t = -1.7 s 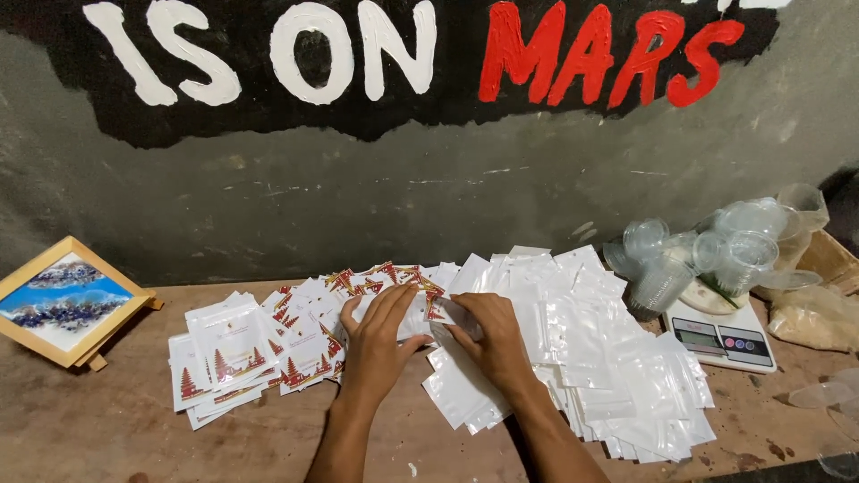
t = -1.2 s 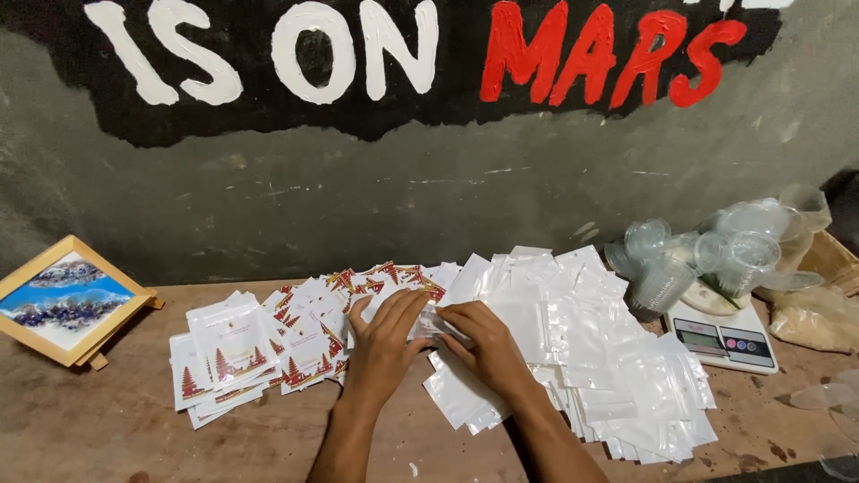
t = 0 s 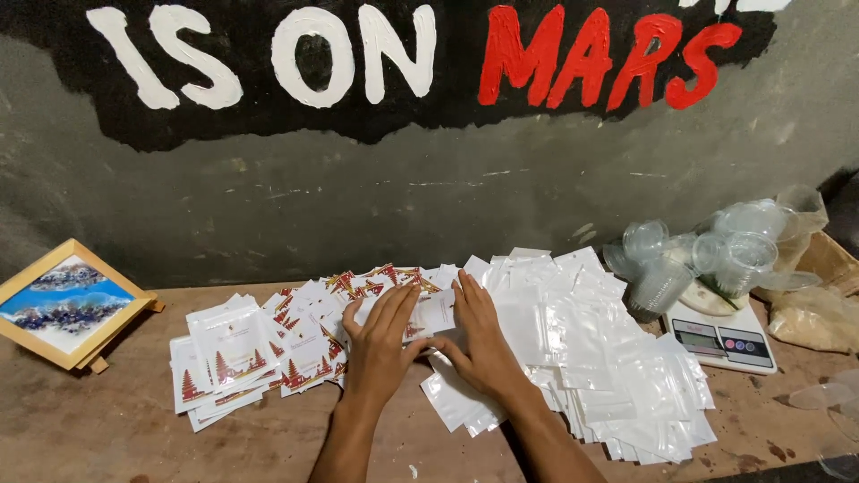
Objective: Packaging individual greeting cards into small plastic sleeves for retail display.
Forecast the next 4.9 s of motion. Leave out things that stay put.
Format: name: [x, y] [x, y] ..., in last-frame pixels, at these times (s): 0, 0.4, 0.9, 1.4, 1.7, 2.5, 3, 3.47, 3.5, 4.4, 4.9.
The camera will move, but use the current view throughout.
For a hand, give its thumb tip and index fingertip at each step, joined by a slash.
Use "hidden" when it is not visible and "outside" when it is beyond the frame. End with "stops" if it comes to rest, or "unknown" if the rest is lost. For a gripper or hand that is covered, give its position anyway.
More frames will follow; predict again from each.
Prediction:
greeting card with red temple design: [429, 318] [418, 323] [408, 324] [414, 331] [417, 334] [421, 332] [424, 330] [450, 336] [450, 337] [441, 362] [442, 365]
small white plastic zip sleeve: [403, 318] [408, 322] [409, 324] [417, 331] [421, 334] [429, 338] [425, 329] [450, 329] [450, 331] [439, 355] [441, 357]
left hand: [432, 342]/[418, 290] [436, 345]/[428, 296] [440, 353]/[437, 297] [447, 358]/[449, 306] [448, 359]/[454, 312] [452, 365]/[466, 323] [449, 353]/[423, 290] [444, 328]/[415, 280] [444, 327]/[419, 283] [434, 324]/[436, 321] [436, 321]/[441, 316]
right hand: [431, 339]/[452, 281] [424, 351]/[434, 291] [445, 324]/[438, 315] [442, 329]/[450, 329] [448, 331]/[441, 317] [457, 339]/[446, 332] [447, 326]/[441, 333] [459, 305]/[477, 328] [458, 305]/[480, 330] [439, 321]/[439, 325] [447, 316]/[436, 323]

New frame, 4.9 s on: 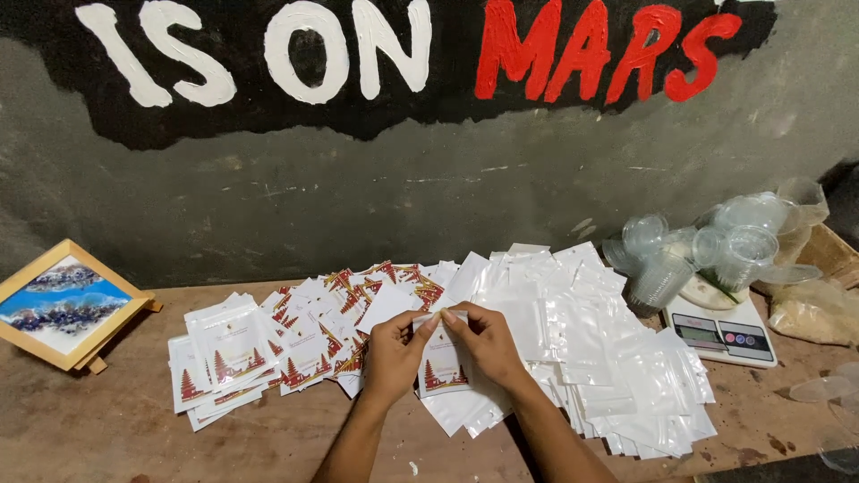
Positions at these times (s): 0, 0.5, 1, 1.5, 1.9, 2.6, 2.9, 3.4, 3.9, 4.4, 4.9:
greeting card with red temple design: [442, 362] [439, 364] [440, 366] [442, 360] [433, 340] [358, 305] [233, 329] [236, 343] stops
small white plastic zip sleeve: [440, 354] [439, 355] [439, 355] [441, 350] [432, 332] [356, 297] [233, 323] [234, 337] stops
left hand: [435, 319]/[439, 314] [426, 314]/[440, 324] [419, 310]/[409, 344] [412, 305]/[405, 341] [435, 318]/[430, 301] [353, 316]/[322, 273] [230, 335]/[193, 297] [223, 339]/[168, 302] [444, 314]/[450, 291] [486, 367]/[469, 315] [473, 362]/[462, 331]
right hand: [445, 313]/[435, 320] [451, 310]/[436, 327] [458, 307]/[436, 323] [465, 303]/[441, 328] [443, 317]/[444, 334] [432, 332]/[435, 289] [426, 336]/[425, 298] [428, 336]/[425, 307] [475, 310]/[475, 302] [489, 298]/[515, 276] [486, 293]/[488, 286]

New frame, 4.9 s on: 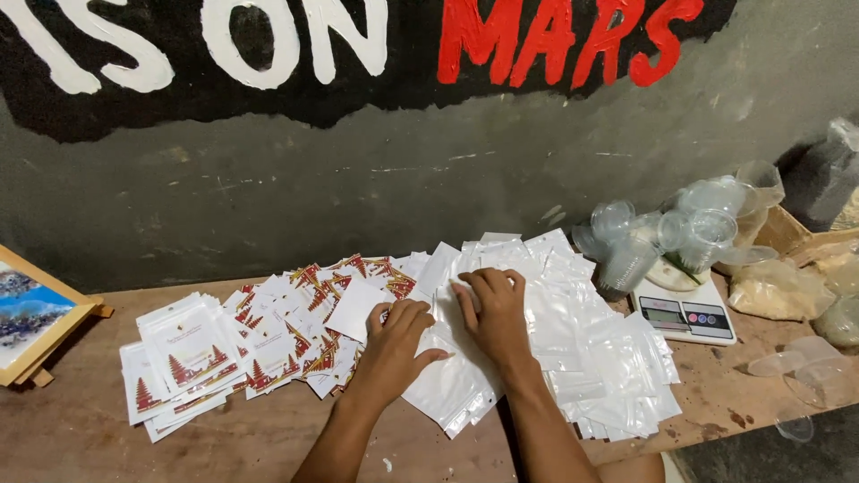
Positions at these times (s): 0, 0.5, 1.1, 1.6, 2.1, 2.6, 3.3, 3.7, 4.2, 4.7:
small white plastic zip sleeve: [454, 335] [450, 336] [423, 313] [397, 296] [392, 306] [383, 313] [380, 311] [344, 293] [324, 292] [327, 292]
greeting card with red temple design: [357, 310] [357, 310] [357, 310] [357, 310] [357, 310] [357, 310] [357, 310] [357, 310] [357, 310] [380, 333]
left hand: [447, 355]/[434, 325] [424, 319]/[423, 317] [415, 316]/[407, 285] [372, 288]/[356, 269] [428, 339]/[407, 274] [415, 339]/[413, 286] [415, 328]/[404, 282] [381, 298]/[348, 263] [364, 292]/[328, 261] [365, 293]/[328, 261]
right hand: [457, 286]/[459, 278] [451, 297]/[444, 287] [447, 290]/[447, 266] [431, 304]/[446, 262] [419, 310]/[424, 311] [411, 324]/[412, 310] [408, 320]/[407, 323] [405, 325]/[395, 297] [396, 325]/[384, 311] [394, 344]/[378, 328]

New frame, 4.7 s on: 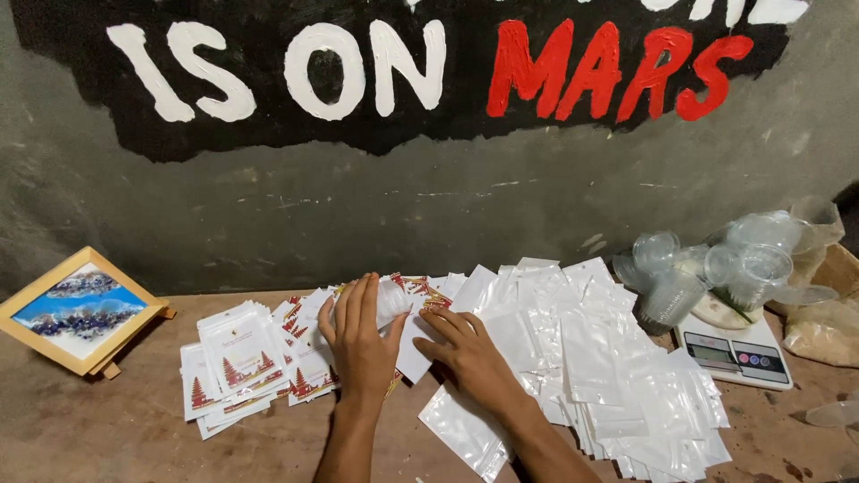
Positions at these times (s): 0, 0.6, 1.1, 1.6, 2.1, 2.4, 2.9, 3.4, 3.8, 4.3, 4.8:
small white plastic zip sleeve: [372, 306] [400, 313] [406, 318] [402, 316] [406, 320] [407, 320] [410, 322] stops
greeting card with red temple design: [420, 349] [465, 312] [469, 311] [465, 313] [452, 323] [449, 323] [447, 326] [447, 329] [450, 329] [449, 331] [441, 321]
left hand: [406, 309]/[375, 277] [432, 330]/[415, 288] [435, 340]/[428, 293] [432, 337]/[422, 294] [439, 341]/[426, 294] [436, 341]/[428, 295] [438, 345]/[437, 300] [439, 351]/[441, 301] [441, 352]/[441, 304] [442, 354]/[444, 305] [443, 345]/[433, 294]
right hand: [431, 361]/[417, 344] [478, 311]/[479, 288] [456, 328]/[479, 282] [460, 330]/[473, 295] [454, 339]/[458, 314] [452, 339]/[454, 314] [448, 345]/[451, 323] [448, 348]/[450, 325] [448, 348]/[449, 320] [449, 350]/[450, 308] [456, 332]/[466, 292]

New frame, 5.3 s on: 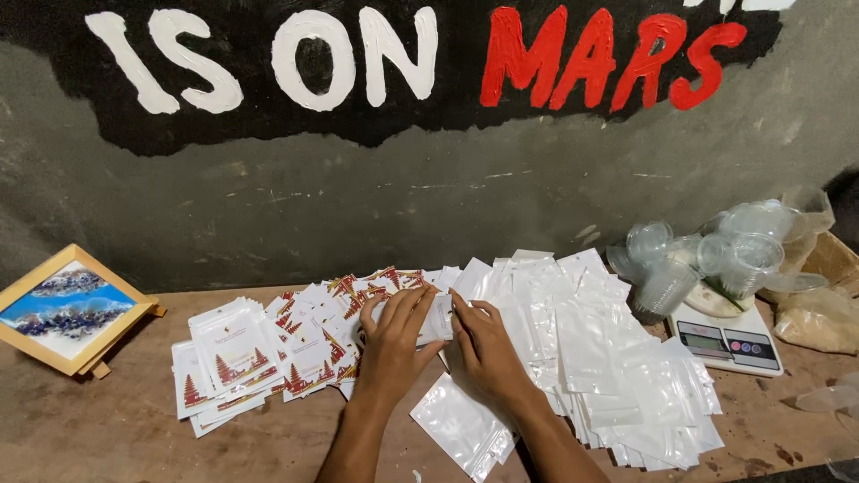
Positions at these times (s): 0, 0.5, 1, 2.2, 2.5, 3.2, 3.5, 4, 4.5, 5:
small white plastic zip sleeve: [412, 318] [421, 324] [427, 323] [436, 334] [439, 332] [440, 315] [437, 325] [451, 348] [452, 360] [445, 360]
greeting card with red temple design: [419, 318] [417, 324] [421, 322] [430, 334] [434, 332] [440, 324] [437, 333] [453, 356] [452, 368] [445, 370]
left hand: [444, 344]/[433, 292] [449, 350]/[449, 300] [442, 349]/[436, 289] [464, 367]/[442, 291] [456, 332]/[431, 281] [423, 323]/[415, 287] [425, 313]/[417, 297] [436, 323]/[434, 313] [445, 321]/[446, 323] [431, 312]/[448, 328]
right hand: [457, 324]/[447, 289] [452, 326]/[452, 316] [448, 323]/[475, 339] [446, 326]/[466, 338] [460, 320]/[443, 325] [448, 318]/[443, 312] [451, 324]/[449, 324] [446, 325]/[448, 317] [443, 316]/[443, 319] [450, 310]/[436, 323]

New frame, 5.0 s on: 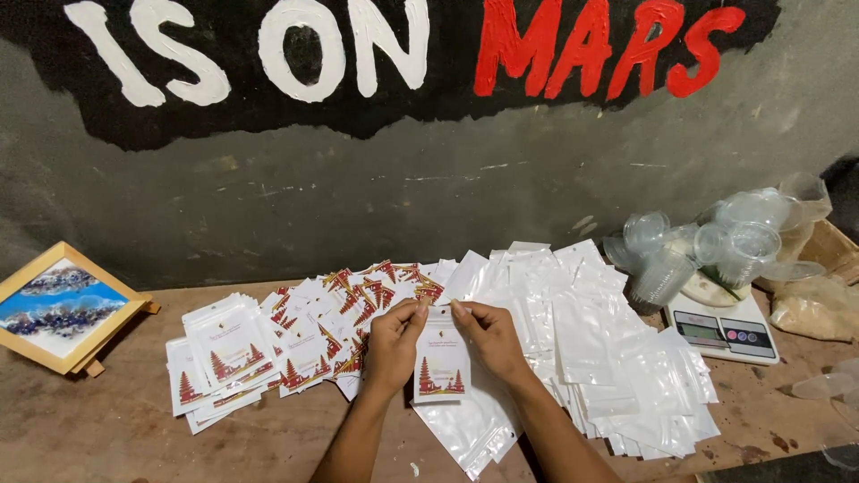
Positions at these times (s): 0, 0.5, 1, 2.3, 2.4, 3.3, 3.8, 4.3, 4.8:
small white plastic zip sleeve: [442, 354] [446, 347] [425, 297] [223, 340] stops
greeting card with red temple design: [442, 364] [446, 356] [427, 306] [224, 348] stops
small white plastic zip sleeve: [462, 423] [462, 423] [462, 423] [462, 423] [459, 421] [471, 286] [445, 305] [438, 312] [447, 313]
left hand: [427, 306]/[444, 322] [423, 309]/[444, 315] [412, 320]/[388, 270] [352, 311]/[360, 295] [382, 309]/[390, 297] [457, 320]/[415, 266] [416, 295]/[413, 277] [432, 303]/[425, 284] [426, 316]/[439, 311]
right hand: [447, 304]/[432, 316] [465, 290]/[437, 307] [439, 315]/[439, 297] [422, 399]/[413, 351] [433, 423]/[420, 372] [514, 283]/[503, 280] [473, 292]/[476, 277] [451, 315]/[453, 307] [464, 312]/[459, 294]

